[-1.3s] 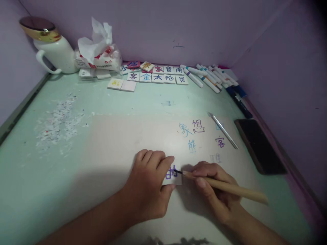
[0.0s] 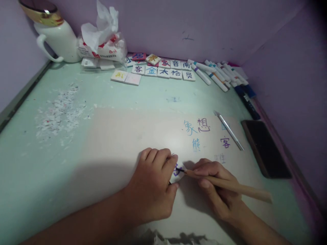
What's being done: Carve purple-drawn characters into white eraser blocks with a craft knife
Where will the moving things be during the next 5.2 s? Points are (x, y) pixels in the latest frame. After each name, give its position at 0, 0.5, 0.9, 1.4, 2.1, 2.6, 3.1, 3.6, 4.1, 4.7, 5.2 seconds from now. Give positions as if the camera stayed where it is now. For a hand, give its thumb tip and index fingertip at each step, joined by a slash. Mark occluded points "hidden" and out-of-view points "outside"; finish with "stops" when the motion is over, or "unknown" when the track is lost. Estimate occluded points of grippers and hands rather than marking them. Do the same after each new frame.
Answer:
white eraser block with purple 助 character: (177, 171) (177, 171) (177, 171) (177, 171) (175, 171) (175, 170) (175, 171) (172, 170) (172, 170) (171, 171) (152, 139)
wooden-handled carving tool: (223, 184) (220, 180) (218, 167) (215, 165) (212, 161) (208, 156) (217, 175) (216, 178) (217, 181) (230, 160) (233, 155)
left hand: (175, 182)/(180, 163) (173, 180)/(180, 163) (174, 181)/(181, 162) (173, 182)/(179, 161) (173, 181)/(179, 162) (173, 181)/(178, 162) (174, 181)/(178, 161) (183, 188)/(173, 159) (183, 185)/(174, 162) (175, 185)/(176, 160) (154, 137)/(170, 147)
right hand: (199, 179)/(194, 175) (193, 176)/(188, 178) (194, 167)/(193, 174) (194, 166)/(193, 168) (194, 168)/(194, 168) (189, 158)/(197, 160) (189, 170)/(198, 176) (188, 173)/(196, 178) (192, 179)/(197, 182) (219, 154)/(216, 161) (225, 147)/(220, 156)

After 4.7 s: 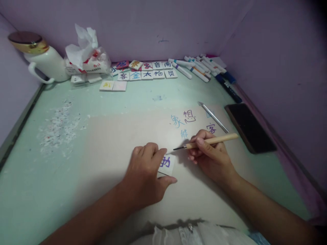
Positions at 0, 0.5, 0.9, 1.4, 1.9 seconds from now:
white eraser block with purple 助 character: (166, 163) (140, 136) (146, 144) (156, 148) (154, 147)
wooden-handled carving tool: (207, 142) (213, 137) (215, 138) (216, 138) (213, 140)
left hand: (170, 174)/(167, 152) (137, 133)/(156, 140) (135, 136)/(162, 144) (145, 141)/(139, 129) (151, 154)/(150, 142)
right hand: (197, 138)/(198, 145) (201, 132)/(201, 140) (199, 133)/(200, 141) (203, 133)/(202, 140) (203, 136)/(200, 142)

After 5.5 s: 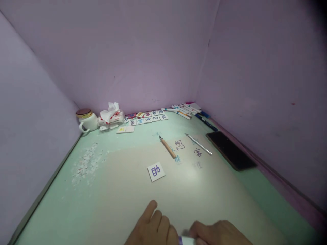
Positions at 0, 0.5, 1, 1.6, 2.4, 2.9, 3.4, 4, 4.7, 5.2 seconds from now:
white eraser block with purple 助 character: (156, 171) (156, 171) (156, 172) (162, 171) stops
white marker with purple tip: (188, 241) hidden hidden (179, 161) (175, 161) (173, 163) (175, 160) (175, 160) (177, 160) (178, 159)
left hand: (173, 225)/(169, 238) (124, 188)/(126, 196) (157, 182)/(150, 167) (161, 180)/(156, 168) stops

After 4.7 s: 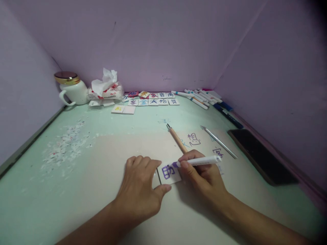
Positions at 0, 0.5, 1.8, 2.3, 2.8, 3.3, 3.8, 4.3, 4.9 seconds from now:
white marker with purple tip: (197, 162) (200, 162) (198, 167) (193, 169) (193, 168) (195, 169) (193, 169) (194, 170) (196, 171)
right hand: (182, 163)/(180, 165) (184, 161)/(182, 164) (183, 168)/(182, 174) (177, 170)/(174, 170) (178, 171)/(175, 172) (179, 172)/(178, 174) (177, 171)/(175, 171) (179, 173)/(178, 176) (180, 175)/(178, 177)

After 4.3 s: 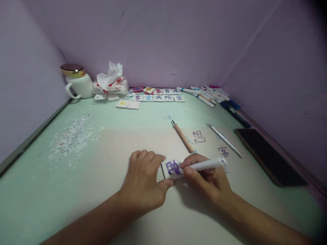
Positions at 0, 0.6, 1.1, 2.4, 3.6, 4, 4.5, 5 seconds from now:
white marker with purple tip: (200, 166) (203, 167) (211, 170) (209, 170) (213, 167) (205, 169) stops
right hand: (185, 168)/(183, 171) (186, 170)/(184, 172) (191, 170)/(188, 172) (191, 171)/(188, 173) (193, 167)/(190, 169) (187, 170)/(183, 170) (188, 167)/(184, 169) (186, 170)/(183, 170)

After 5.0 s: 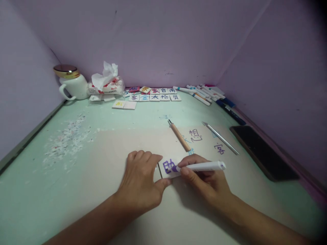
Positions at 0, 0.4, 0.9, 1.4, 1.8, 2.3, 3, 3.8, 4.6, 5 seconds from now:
white marker with purple tip: (199, 167) (200, 164) (198, 163) (198, 164) (202, 162) (204, 162) (203, 152) stops
right hand: (182, 169)/(179, 169) (184, 164)/(181, 165) (181, 164)/(179, 164) (180, 165)/(179, 165) (185, 163)/(182, 164) (187, 160)/(184, 162) (192, 149)/(188, 156) (188, 154)/(184, 157) stops

